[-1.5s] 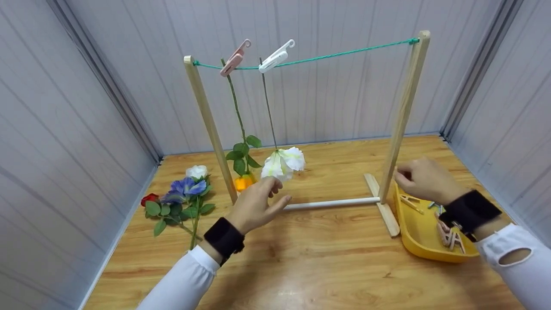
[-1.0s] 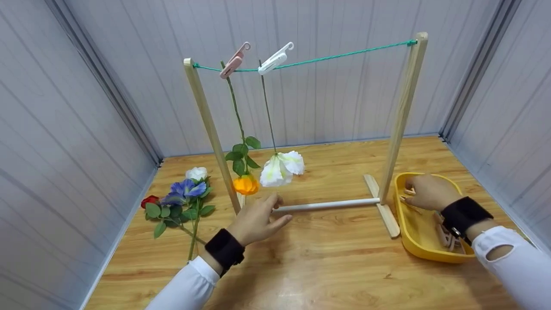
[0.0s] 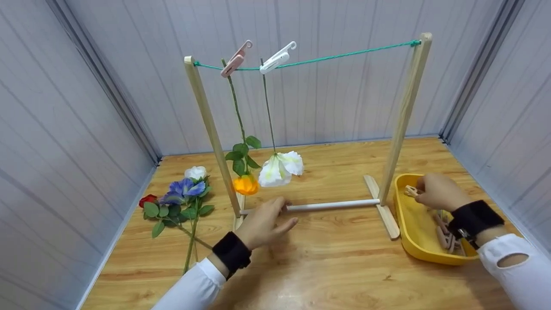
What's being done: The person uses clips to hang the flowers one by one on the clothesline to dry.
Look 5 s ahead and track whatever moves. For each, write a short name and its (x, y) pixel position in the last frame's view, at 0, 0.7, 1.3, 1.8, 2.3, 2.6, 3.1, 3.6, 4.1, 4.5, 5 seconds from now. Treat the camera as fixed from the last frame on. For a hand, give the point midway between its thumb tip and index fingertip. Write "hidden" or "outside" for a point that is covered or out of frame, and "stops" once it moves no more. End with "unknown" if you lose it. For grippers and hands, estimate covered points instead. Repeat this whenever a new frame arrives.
pale yellow clip: (413, 192) (373, 206) (339, 230) (325, 205) (321, 203) (323, 205) (331, 200) (338, 202) (339, 206) stops
left hand: (292, 211) (312, 213) (328, 227) (316, 210) (317, 207) (317, 208) (295, 203) (246, 219) (208, 235) (206, 245) (209, 231)
right hand: (413, 196) (370, 210) (332, 229) (324, 206) (322, 200) (325, 201) (336, 198) (346, 202) (343, 205) (345, 208) (347, 209)

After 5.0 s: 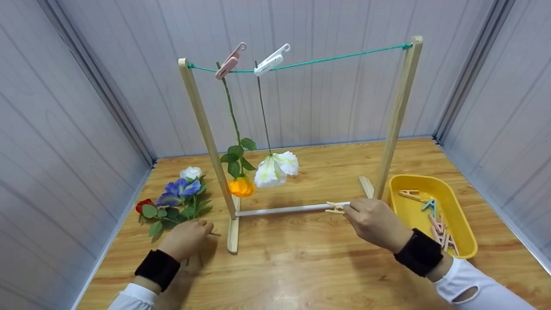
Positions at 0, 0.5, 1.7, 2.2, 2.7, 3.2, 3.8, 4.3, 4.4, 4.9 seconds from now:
pale yellow clip: (336, 208) (335, 208) (336, 209) (337, 210) (337, 209) (338, 207) (339, 201) (339, 188) (340, 183) hidden
white rose with leafy stem: (194, 194) (194, 194) (194, 194) (194, 194) (190, 197) (199, 189) (209, 187) (217, 203) (223, 203) hidden
red rose with leafy stem: (158, 215) (162, 224) (149, 227) stops
left hand: (205, 233) (216, 222) (201, 235) (194, 234) (197, 224) (206, 206) (211, 188) (224, 175) (226, 173) unknown
right hand: (342, 211) (342, 211) (342, 212) (343, 212) (344, 212) (343, 210) (345, 203) (346, 191) (346, 187) unknown

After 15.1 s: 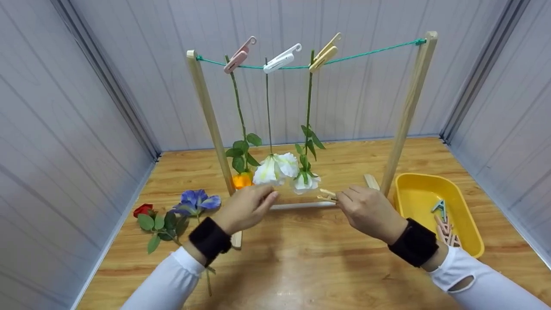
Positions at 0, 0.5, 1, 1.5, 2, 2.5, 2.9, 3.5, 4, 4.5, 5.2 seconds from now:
pale yellow clip: (328, 195) (335, 197) (336, 199) (338, 200) (340, 200) (346, 190) (351, 183) (366, 153) (376, 113) (378, 73) hidden
blue iris flower: (196, 204) (196, 204) (196, 204) (204, 201) (204, 199) (217, 211) (236, 217) (283, 224) (315, 216) (339, 190) hidden
left hand: (273, 198) (224, 218) (207, 229) (209, 230) (211, 218) (220, 197) (241, 186) (295, 179) (322, 165) (341, 135) unknown
right hand: (335, 199) (342, 201) (346, 203) (346, 203) (347, 203) (354, 197) (359, 187) (376, 160) (388, 118) (391, 78) unknown

